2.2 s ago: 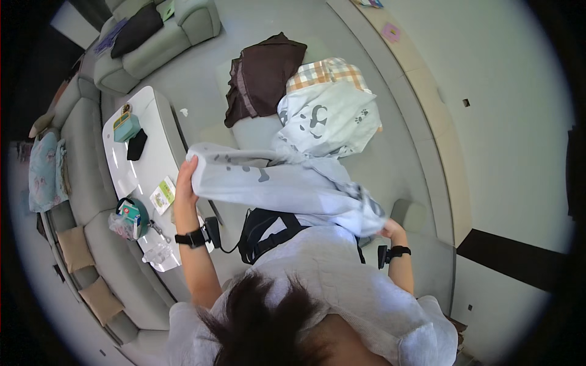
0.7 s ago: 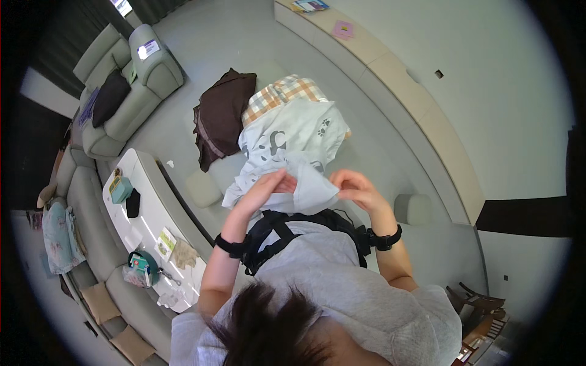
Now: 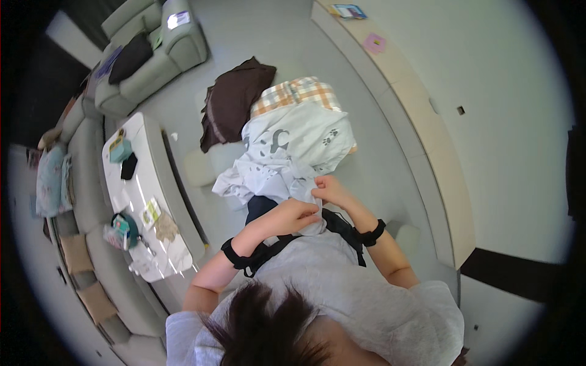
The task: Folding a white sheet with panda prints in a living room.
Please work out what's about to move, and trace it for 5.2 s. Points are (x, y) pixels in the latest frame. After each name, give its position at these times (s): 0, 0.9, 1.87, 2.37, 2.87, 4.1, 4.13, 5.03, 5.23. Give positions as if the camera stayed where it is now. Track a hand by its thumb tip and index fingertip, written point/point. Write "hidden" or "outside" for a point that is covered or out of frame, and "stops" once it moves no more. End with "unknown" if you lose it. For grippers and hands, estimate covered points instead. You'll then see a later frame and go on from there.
white sheet with panda prints: (286, 157) (270, 164) (217, 234) (241, 212) (207, 238) (68, 262) (67, 265) (128, 234) (137, 237)
left hand: (318, 219)/(308, 218) (284, 190)/(288, 207) (152, 319)/(152, 314) (203, 306)/(210, 307) (164, 331)/(167, 327) (140, 307)/(142, 302) (143, 310)/(145, 304) (144, 293)/(150, 291) (154, 304)/(165, 304)
right hand: (314, 192)/(314, 193) (296, 190)/(297, 193) (391, 166)/(389, 166) (349, 226)/(348, 218) (352, 170)/(358, 172) unknown

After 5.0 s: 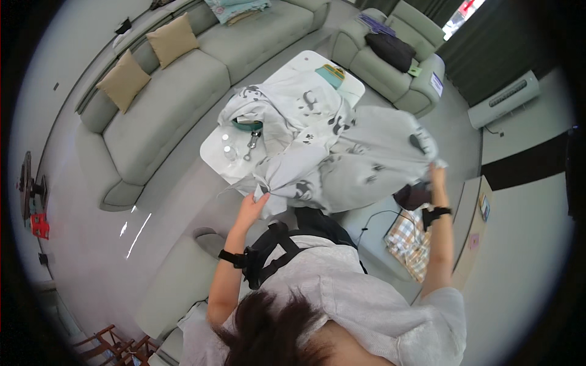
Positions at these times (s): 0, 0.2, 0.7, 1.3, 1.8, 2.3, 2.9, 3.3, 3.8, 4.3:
white sheet with panda prints: (320, 146) (311, 155) (315, 163) (320, 172) (328, 166) (323, 169) (321, 177) (321, 193) (330, 267) (331, 327)
left hand: (262, 194)/(259, 196) (233, 202)/(233, 212) (173, 254)/(175, 259) (245, 286)/(246, 284) (223, 225)/(217, 230) (256, 325)/(247, 325) (264, 209)/(255, 214) (284, 353)/(257, 351) outside outside
right hand: (431, 161)/(433, 166) (406, 196)/(407, 197) (434, 197)/(432, 200) (429, 210)/(426, 210) (431, 118)/(427, 117) (443, 194)/(436, 193) (404, 167)/(401, 169) (369, 178)/(368, 175) (314, 204)/(310, 210) (326, 207)/(327, 210)

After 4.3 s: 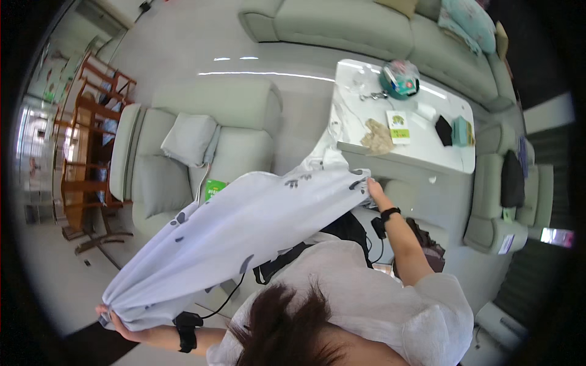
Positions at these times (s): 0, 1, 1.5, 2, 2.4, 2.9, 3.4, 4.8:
white sheet with panda prints: (256, 215) (203, 201) (204, 180) (205, 34) outside outside outside outside
left hand: (111, 315)/(100, 301) (187, 228)/(188, 227) (124, 237)/(127, 233) (105, 157)/(109, 150) (125, 82)/(128, 81) outside outside outside
right hand: (366, 177)/(363, 183) (238, 186)/(247, 167) (390, 50)/(393, 42) (475, 31)/(477, 11) (403, 1)/outside outside outside unknown

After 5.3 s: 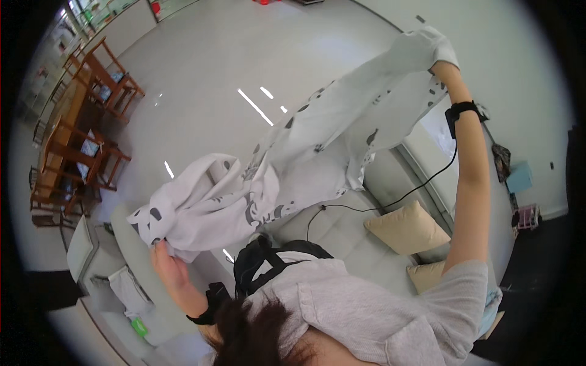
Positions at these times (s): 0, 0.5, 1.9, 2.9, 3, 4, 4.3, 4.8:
white sheet with panda prints: (302, 156) (276, 166) (256, 239) (288, 284) (286, 283) (234, 279) (218, 286) (205, 268)
left hand: (156, 238)/(157, 221) (209, 223)/(209, 213) (121, 218)/(129, 213) (137, 264)/(144, 267) (138, 261)/(144, 265) (94, 236)/(98, 229) (92, 237)/(95, 230) (201, 340)/(210, 337)
right hand: (424, 46)/(421, 35) (313, 160)/(310, 153) (365, 281)/(358, 272) (369, 352)/(365, 346) (363, 356)/(360, 350) outside outside (215, 312)/(222, 304)

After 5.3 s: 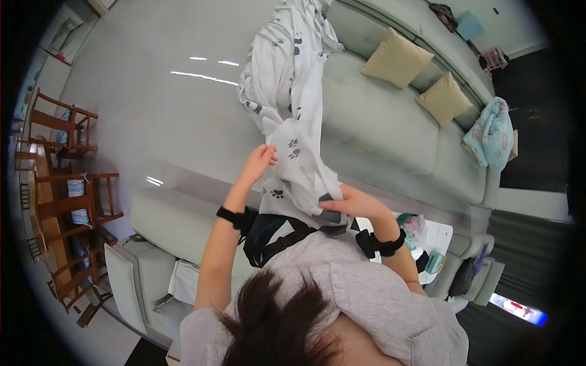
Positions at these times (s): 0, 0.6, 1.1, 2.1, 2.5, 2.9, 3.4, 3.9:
white sheet with panda prints: (291, 110) (298, 136) (285, 148) (296, 117) (299, 106) (298, 93) (310, 75) (310, 70)
left hand: (274, 147)/(275, 151) (145, 166)/(153, 159) (110, 235)/(112, 228) (280, 173)/(286, 159) (320, 214)/(330, 206) (292, 175)/(295, 185) (306, 162)/(302, 165) (290, 152)/(298, 148)
right hand: (325, 202)/(322, 200) (397, 202)/(399, 201) (426, 191)/(420, 192) (364, 166)/(358, 166) (313, 174)/(307, 178) (303, 183)/(305, 183) (327, 140)/(318, 135) (297, 169)/(294, 143)

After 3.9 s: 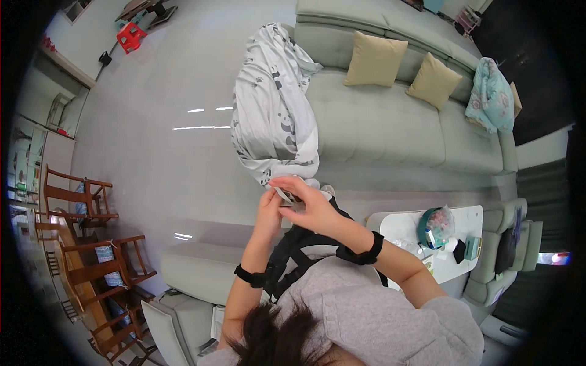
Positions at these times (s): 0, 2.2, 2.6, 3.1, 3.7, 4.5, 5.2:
white sheet with panda prints: (275, 110) (279, 136) (280, 137) (277, 135) (277, 147) (284, 139) (270, 126)
left hand: (281, 191)/(289, 185) (279, 193)/(289, 191) (292, 197)/(299, 201) (295, 207)/(302, 212) (272, 213)/(276, 207) (234, 122)/(241, 115) (103, 98)/(121, 72)
right hand: (287, 208)/(278, 185) (345, 161)/(338, 167) (313, 194)/(312, 190) (300, 221)/(297, 206) (331, 161)/(327, 166) (311, 174)/(313, 167) (312, 181)/(318, 182)

